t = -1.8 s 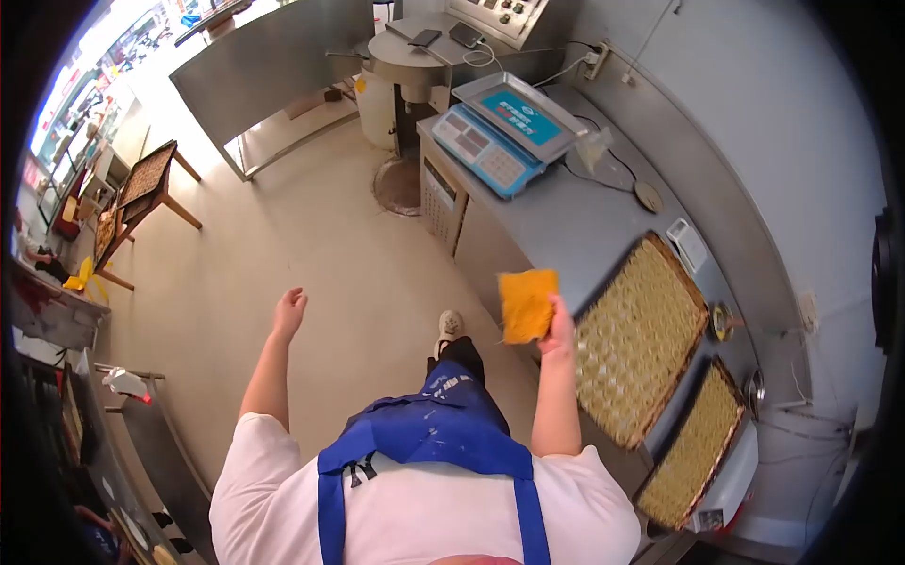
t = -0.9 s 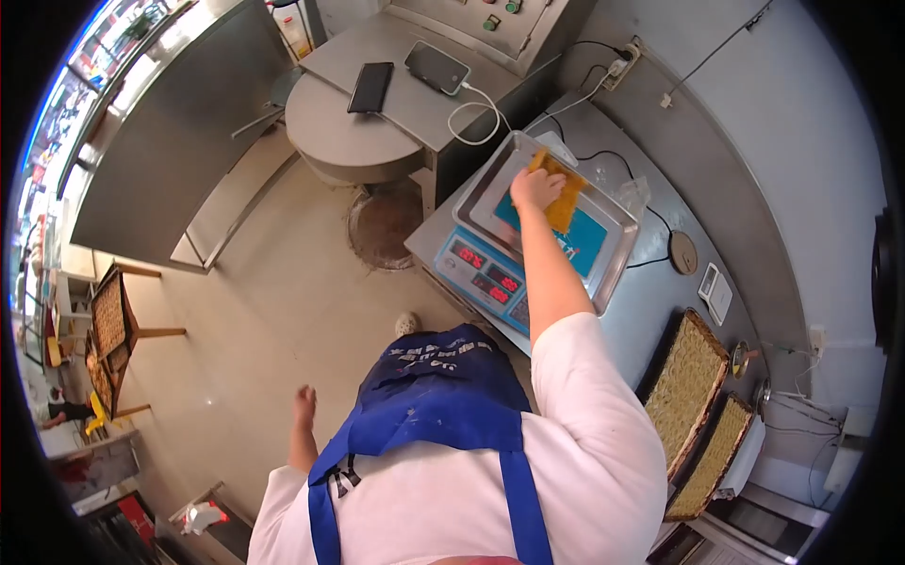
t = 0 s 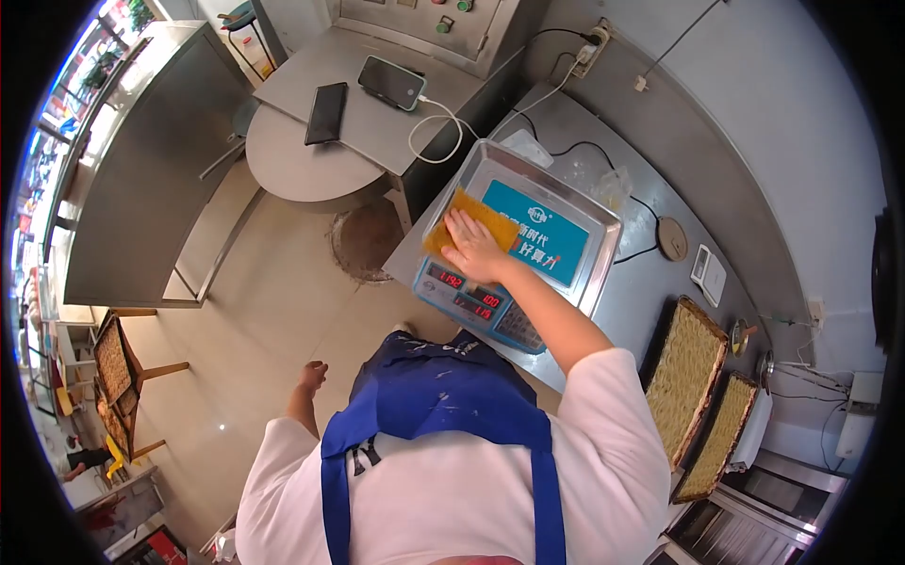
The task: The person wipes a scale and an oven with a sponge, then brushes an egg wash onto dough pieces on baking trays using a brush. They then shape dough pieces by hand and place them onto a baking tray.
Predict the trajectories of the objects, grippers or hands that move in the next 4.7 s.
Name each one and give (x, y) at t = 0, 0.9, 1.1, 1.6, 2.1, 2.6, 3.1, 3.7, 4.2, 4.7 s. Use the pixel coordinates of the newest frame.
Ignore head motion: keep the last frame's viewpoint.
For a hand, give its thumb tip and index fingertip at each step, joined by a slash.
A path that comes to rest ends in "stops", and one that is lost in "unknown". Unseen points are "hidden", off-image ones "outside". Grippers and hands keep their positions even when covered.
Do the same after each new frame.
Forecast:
yellow sponge cloth: (471, 232) (542, 257) (475, 236) (569, 306) (529, 198) (578, 291) (595, 363) (570, 351) (583, 345) (607, 340)
left hand: (328, 366)/(323, 364) (351, 365)/(346, 362) (348, 363)/(345, 361) (353, 339)/(349, 335) (346, 363)/(343, 360) (342, 346)/(340, 350) (371, 313)/(368, 307) (355, 331)/(352, 327) (345, 348)/(340, 344) (397, 325)/(392, 314)
right hand: (444, 250)/(449, 215) (496, 257)/(536, 235) (423, 262)/(459, 222) (527, 305)/(552, 296) (496, 201)/(517, 174) (541, 286)/(576, 282) (622, 352)/(609, 355) (575, 352)/(591, 342) (581, 352)/(595, 339) (572, 346)/(583, 335)

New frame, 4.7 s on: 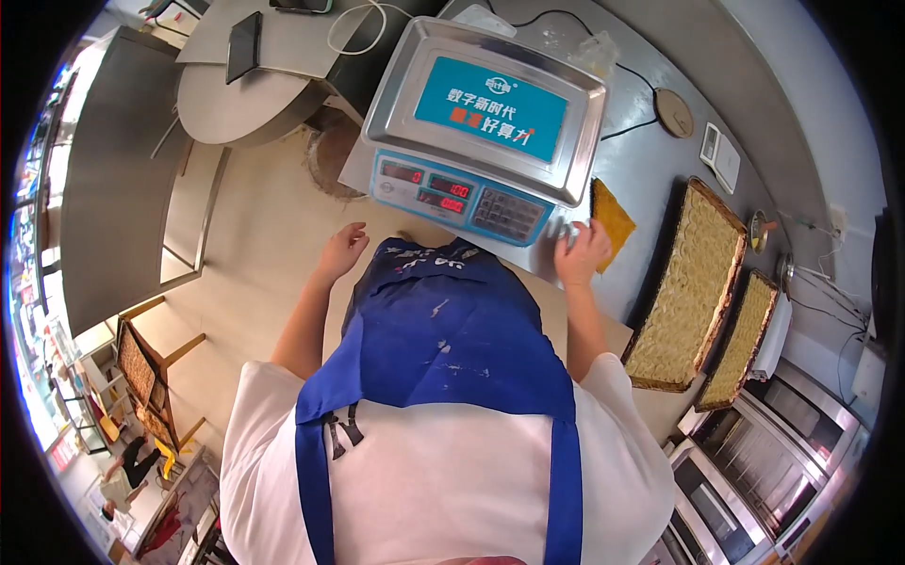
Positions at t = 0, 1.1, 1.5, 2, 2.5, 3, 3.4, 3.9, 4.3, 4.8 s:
yellow sponge cloth: (608, 226) (564, 351) (547, 455) (522, 471) (567, 457) (522, 477) (552, 491) (595, 521) (608, 530) (609, 530)
baking tray of dough pieces: (689, 287) (689, 287) (689, 287) (679, 300) (672, 293) (714, 316) stops
left hand: (365, 238)/(361, 227) (442, 274)/(443, 270) (633, 280)/(626, 257) (648, 299)/(643, 277) (647, 289)/(643, 272) (677, 446)/(685, 452) (637, 407)/(641, 399) (660, 437)/(662, 431) (662, 470)/(665, 464) (656, 490)/(653, 489)
right hand: (567, 235)/(579, 221) (569, 365)/(572, 366) (545, 464)/(545, 464) (523, 476)/(521, 479) (560, 472)/(557, 475) (525, 482)/(518, 482) (551, 498)/(545, 496) (590, 527)/(590, 526) (606, 534)/(605, 533) (606, 533)/(604, 533)

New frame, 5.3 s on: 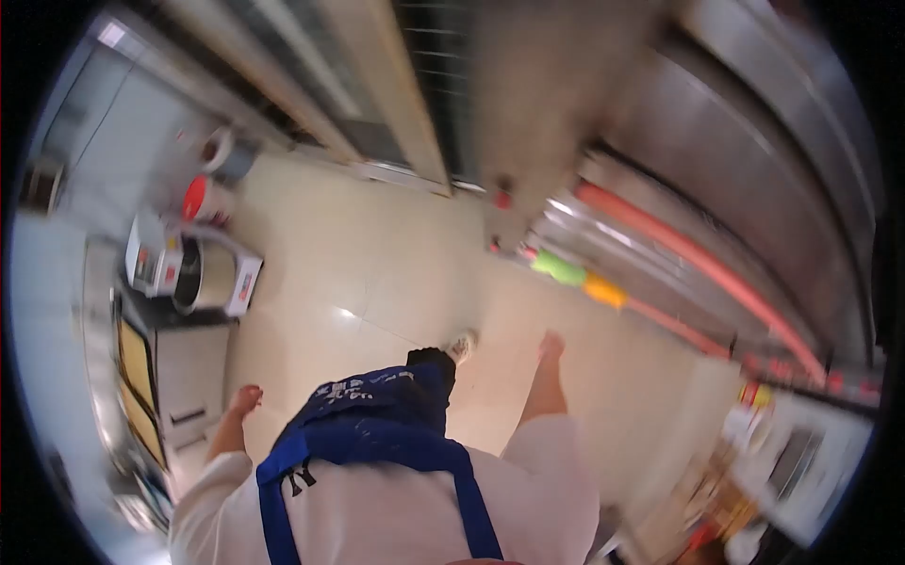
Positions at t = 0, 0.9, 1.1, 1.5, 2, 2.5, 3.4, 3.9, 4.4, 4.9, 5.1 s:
baking tray of dough pieces: (138, 418) (138, 418) (138, 418) (138, 418) (138, 418) (145, 419) (141, 416) (130, 389) (143, 376) (140, 384) (135, 386)
left hand: (262, 392)/(262, 392) (337, 498)/(345, 502) (253, 467)/(259, 466) (163, 418)/(170, 420) (156, 407)/(160, 410) (150, 449)/(154, 452) (143, 454)/(147, 452) (118, 415)/(121, 412) (124, 402)/(129, 398) stops
right hand: (534, 334)/(536, 335) (288, 329)/(294, 323) (226, 342)/(230, 338) (149, 325)/(152, 320) (152, 330)/(154, 327) (135, 394)/(136, 388) (134, 398)/(138, 397) (123, 384)/(125, 382) (132, 369)/(139, 360) (133, 422)/(128, 413) (131, 427)/(125, 417)

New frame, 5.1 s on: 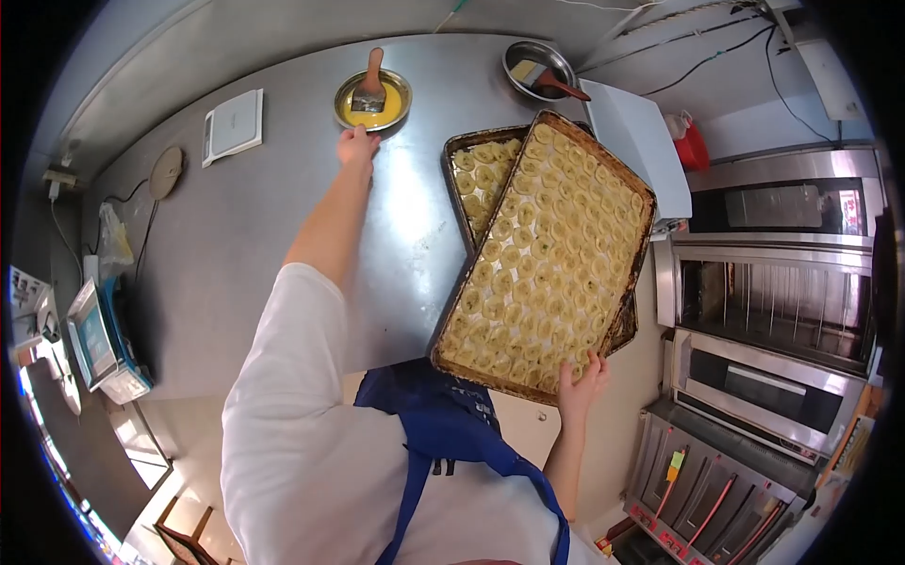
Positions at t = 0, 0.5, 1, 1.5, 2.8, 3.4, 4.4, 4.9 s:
metal bowl of egg wash: (373, 102) (417, 209) (463, 307) (456, 316) (492, 317) (498, 328) (534, 350) (525, 400)
wooden-handled pastry brush: (371, 83) (371, 83) (483, 277) (534, 287) (559, 317) (568, 326) (568, 220) (521, 234)
left hand: (361, 123)/(363, 127) (357, 232)/(355, 242) (418, 336)/(412, 345) (410, 344)/(403, 353) (447, 337)/(440, 345) (460, 346)/(451, 354) (532, 407)/(535, 408) (537, 445)/(541, 442)
right hand: (566, 365)/(593, 352) (498, 264)/(508, 235) (483, 354)/(489, 343) (559, 332)/(547, 327) (571, 366)/(566, 360) (568, 369)/(566, 362) (654, 324)/(637, 323) (595, 289)/(585, 284)

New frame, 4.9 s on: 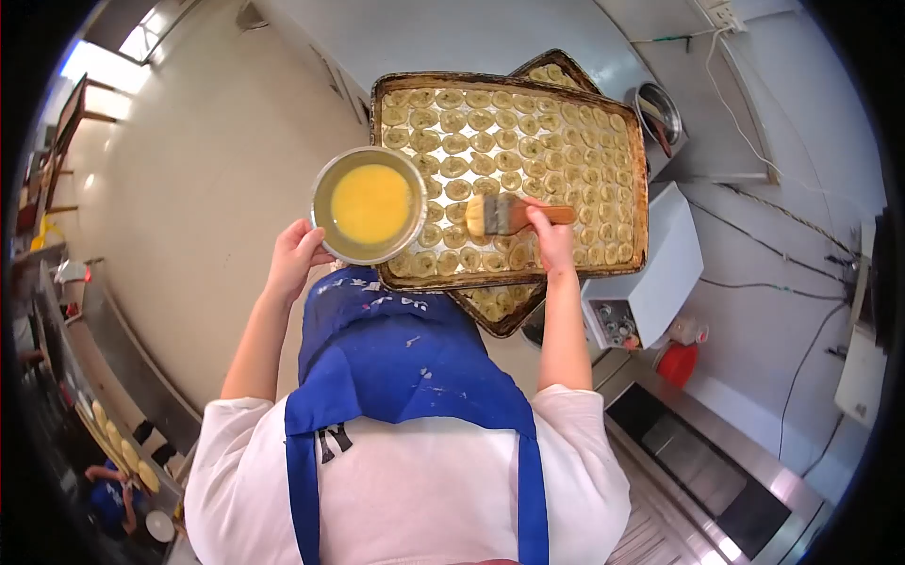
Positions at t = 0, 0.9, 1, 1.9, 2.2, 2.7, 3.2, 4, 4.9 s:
metal bowl of egg wash: (369, 205) (312, 240) (310, 238) (345, 218) (351, 207) (324, 199) (321, 206) (319, 210) (379, 211)
wooden-handled pastry brush: (512, 215) (427, 106) (431, 129) (630, 245) (507, 256) (622, 199) (411, 93) (478, 95) (409, 204)
left hand: (321, 227)/(325, 232) (284, 280)/(290, 283) (282, 277)/(287, 282) (309, 254)/(313, 256) (311, 243)/(316, 246) (289, 238)/(293, 243) (288, 243)/(292, 248) (285, 251)/(289, 255) (339, 235)/(340, 243)
right hand: (534, 208)/(530, 200) (441, 91)/(440, 91) (442, 118)/(439, 115) (632, 242)/(634, 238) (506, 257)/(511, 250) (615, 197)/(619, 193) (414, 83)/(418, 90) (478, 102)/(478, 87) (409, 206)/(412, 192)

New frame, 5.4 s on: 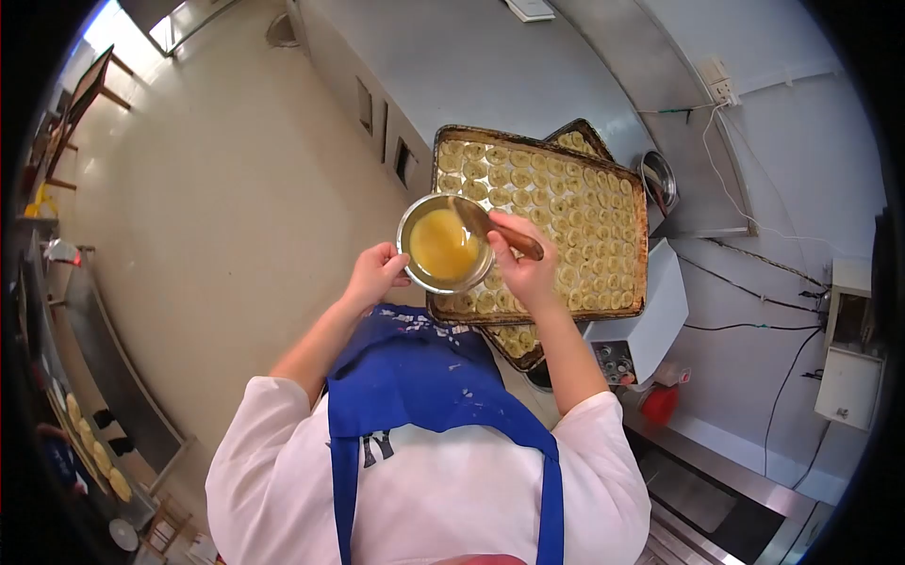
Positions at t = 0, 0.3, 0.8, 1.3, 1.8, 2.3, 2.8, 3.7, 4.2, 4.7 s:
metal bowl of egg wash: (445, 243) (436, 233) (437, 227) (429, 228) (443, 227) (475, 221) (545, 253) (565, 270) (516, 252) (495, 268)
wooden-handled pastry brush: (491, 227) (482, 167) (634, 195) (487, 153) (641, 192) (590, 217) (591, 267) (626, 223) (624, 206) (603, 199)
left hand: (406, 256)/(402, 266) (395, 250)/(392, 260) (397, 251)/(398, 258) (391, 252)/(392, 259) (404, 246)/(405, 253) (431, 229)/(430, 236) (506, 255)/(502, 260) (538, 289)/(539, 291) (495, 284)/(497, 288) (474, 308)/(475, 314)
right hand: (498, 233)/(501, 216) (488, 175)/(479, 160) (630, 200)/(630, 190) (498, 151)/(492, 152) (638, 195)/(642, 184) (594, 220)/(591, 211) (599, 265)/(602, 255) (630, 231)/(629, 223) (626, 212)/(627, 209) (605, 202)/(605, 199)

